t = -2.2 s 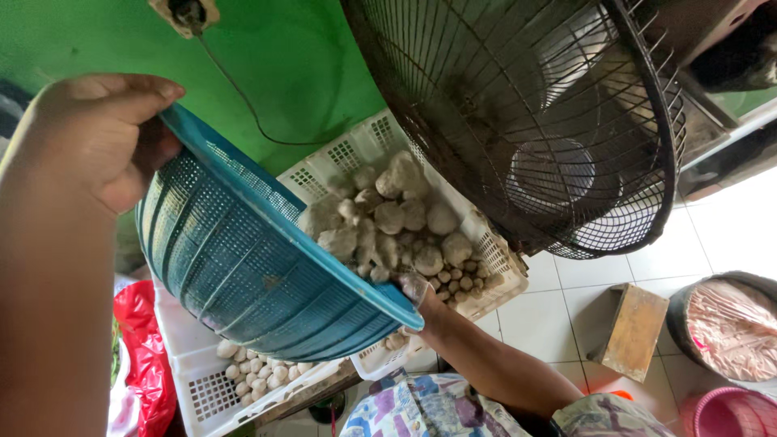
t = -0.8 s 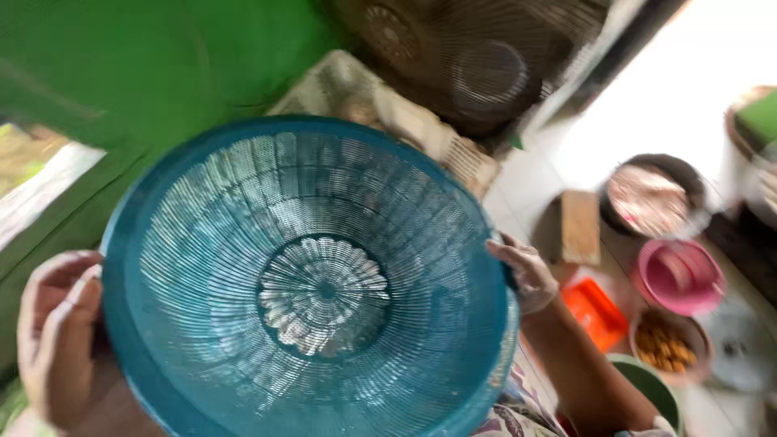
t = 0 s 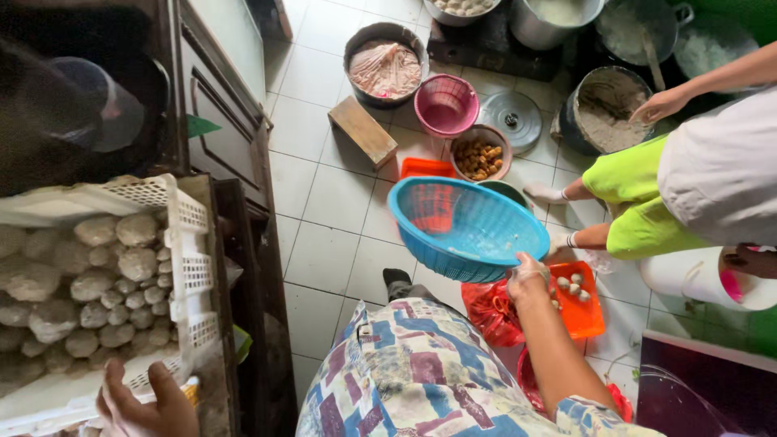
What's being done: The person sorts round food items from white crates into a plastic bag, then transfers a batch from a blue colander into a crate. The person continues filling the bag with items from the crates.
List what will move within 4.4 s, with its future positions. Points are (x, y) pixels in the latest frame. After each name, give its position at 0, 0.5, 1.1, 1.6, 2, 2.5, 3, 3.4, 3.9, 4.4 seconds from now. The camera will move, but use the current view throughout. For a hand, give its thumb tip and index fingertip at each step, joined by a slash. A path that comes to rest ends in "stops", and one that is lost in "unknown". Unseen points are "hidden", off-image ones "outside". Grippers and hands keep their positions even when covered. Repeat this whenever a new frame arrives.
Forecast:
blue plastic colander: (467, 228) (511, 224) hidden hidden hidden hidden hidden hidden hidden hidden
left hand: (160, 365)/(113, 362) (239, 318)/(168, 305) outside outside outside (146, 362)/(105, 370) (153, 351)/(125, 350) (148, 357)/(120, 360) outside outside
right hand: (516, 242)/(518, 239) (505, 223)/(516, 225) (11, 373)/outside (146, 291)/(120, 285) (75, 333)/(25, 324) (16, 309)/outside (107, 254)/(80, 237) (3, 312)/(5, 282) (135, 421)/(100, 429) (188, 408)/outside

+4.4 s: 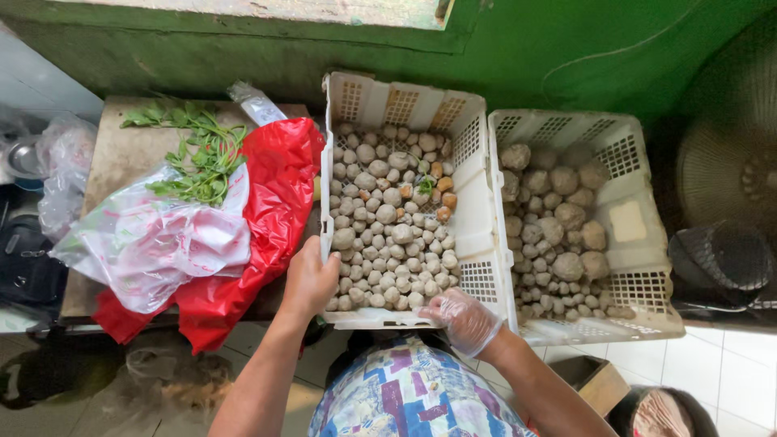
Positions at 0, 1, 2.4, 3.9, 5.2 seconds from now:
white crate with orange stains, holding small meatballs: (410, 204) (396, 209) (381, 219) stops
left hand: (335, 255)/(326, 255) (303, 242)/(302, 237) (435, 298)/(432, 256) (448, 295)/(431, 276) (437, 286)/(425, 283)
right hand: (446, 320)/(420, 315) (451, 309)/(452, 283) (475, 254)/(485, 239) (559, 276)/(560, 251) (547, 224)/(566, 191)

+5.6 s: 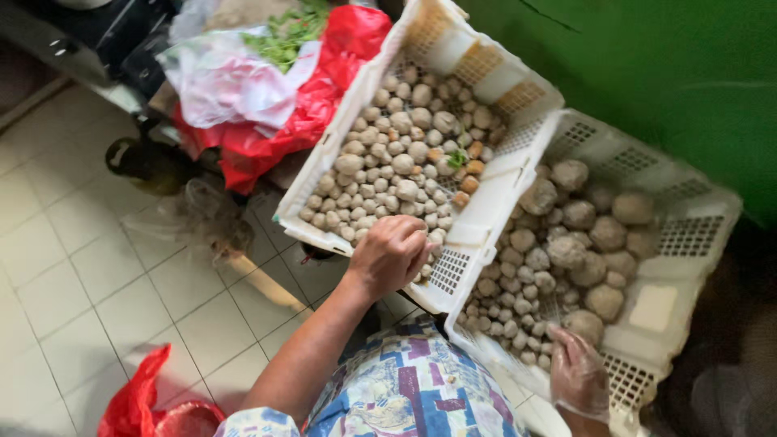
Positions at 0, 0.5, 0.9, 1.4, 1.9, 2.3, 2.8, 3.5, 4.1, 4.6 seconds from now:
clear plastic bag with red print: (233, 85) (233, 85) (257, 95) (247, 85) (238, 79) (291, 97) (353, 136) (532, 336) (484, 348) (505, 363)
left hand: (429, 245)/(420, 241) (266, 115)/(261, 96) (259, 76)/(260, 74) (281, 66)/(270, 64) (294, 61)/(297, 55) (335, 134)/(344, 120) (281, 134)/(280, 91) (441, 318)/(475, 271) (446, 316)/(462, 318) (458, 361)/(465, 321)
right hand: (557, 341)/(559, 330) (591, 308)/(605, 305) (614, 345)/(623, 352) (602, 344)/(615, 344) (595, 337)/(607, 340) (380, 191)/(392, 153) (408, 156)/(411, 152) (602, 417)/(620, 418) (589, 387)/(581, 372) (578, 420)/(590, 405)

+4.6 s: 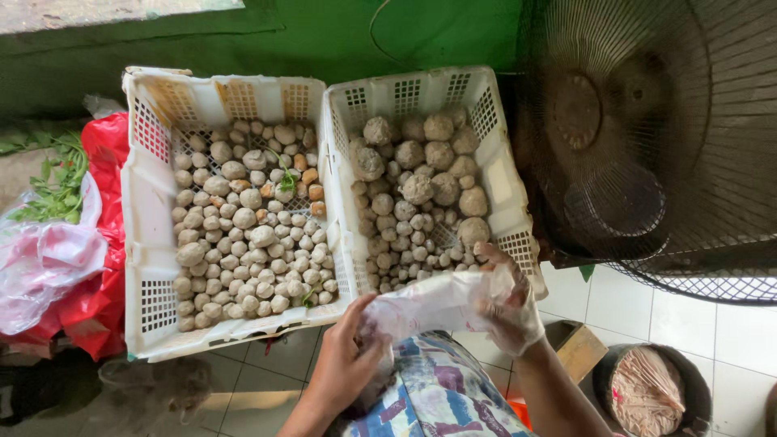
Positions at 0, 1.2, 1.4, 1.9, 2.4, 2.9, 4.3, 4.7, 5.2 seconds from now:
clear plastic bag with red print: (431, 306) (270, 324) (239, 347) (298, 351) (294, 355) (288, 351) (300, 353) (297, 359) (299, 362)
large grey meatball: (474, 232) hidden hidden (427, 208) (407, 185) (360, 125) hidden hidden hidden
left hand: (381, 338)/(368, 302) (193, 302)/(193, 281) (223, 310)/(223, 287) (277, 329)/(276, 306) (282, 353)/(279, 329) (274, 351)/(243, 319) (283, 351)/(266, 327) (273, 352)/(259, 338) (269, 351)/(262, 336)
right hand: (482, 308)/(481, 291) (459, 212)/(478, 196) (455, 205)/(469, 201) (420, 221)/(433, 195) (405, 160)/(396, 165) (453, 166)/(460, 146) (377, 132)/(383, 120) (435, 209)/(435, 204) (438, 171)/(444, 156)

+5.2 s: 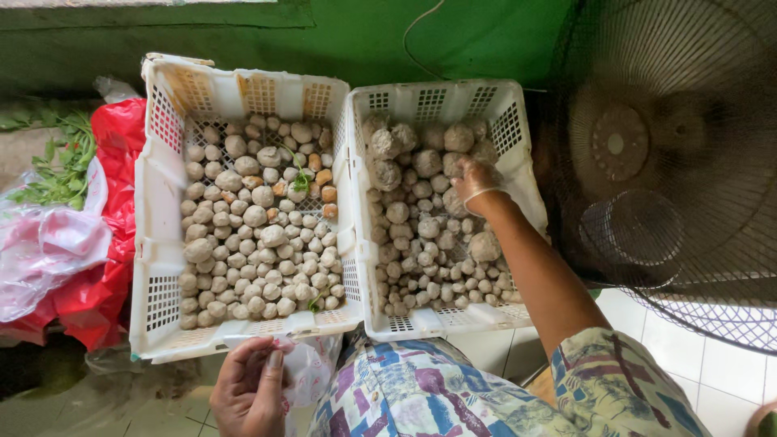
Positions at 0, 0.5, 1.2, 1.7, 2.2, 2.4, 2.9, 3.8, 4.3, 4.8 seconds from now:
clear plastic bag with red print: (306, 368) (308, 317) (346, 326) (341, 304) (326, 326) (298, 321) (290, 309) (234, 290) (221, 288) (237, 280)
left hand: (276, 355)/(270, 339) (304, 319)/(303, 295) (373, 357)/(354, 347) (258, 309)/(231, 301) (317, 381)/(320, 341) (314, 368)/(314, 310) (262, 343)/(258, 308) (278, 308)/(277, 277) (279, 296)/(278, 266) (330, 273)/(332, 247)
right hand: (452, 181)/(459, 166) (430, 228)/(430, 227) (375, 318)/(369, 313) (447, 276)/(442, 281) (376, 285)/(378, 289) (338, 287)/(332, 268) (394, 217)/(391, 206) (424, 189)/(421, 188) (459, 207)/(458, 197) (481, 258)/(491, 228)

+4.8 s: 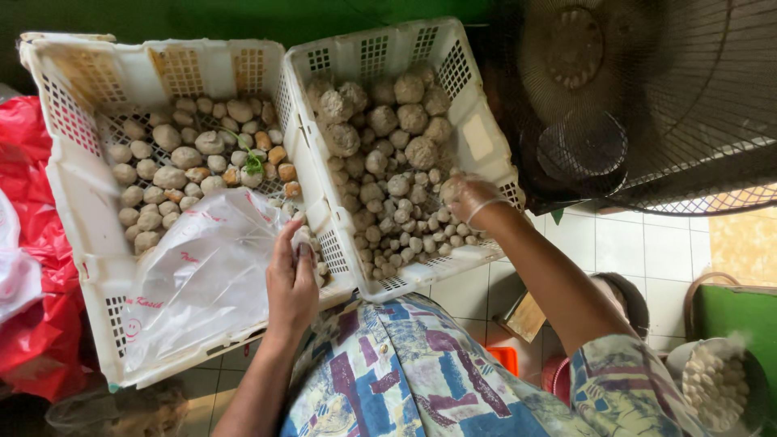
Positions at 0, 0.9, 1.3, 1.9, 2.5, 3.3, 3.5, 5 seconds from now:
clear plastic bag with red print: (206, 277) (203, 285) (202, 286) (198, 283) (201, 281) (202, 282) (196, 279) (222, 228)
large grey meatball: (454, 192) hidden hidden hidden hidden hidden (451, 171) (451, 171)
left hand: (306, 248)/(302, 221) (299, 262)/(299, 238) (299, 263)/(296, 240) (297, 270)/(296, 241) (302, 272)/(300, 244) (305, 265)/(306, 239) (292, 250)/(288, 229) (247, 270)/(238, 263)
right hand: (448, 206)/(452, 175) (453, 192)/(444, 184) (432, 182)/(436, 171) (392, 125)/(399, 103) (364, 105)/(364, 91) (419, 147)/(417, 125) (450, 149)/(449, 126) (442, 223)/(437, 219)

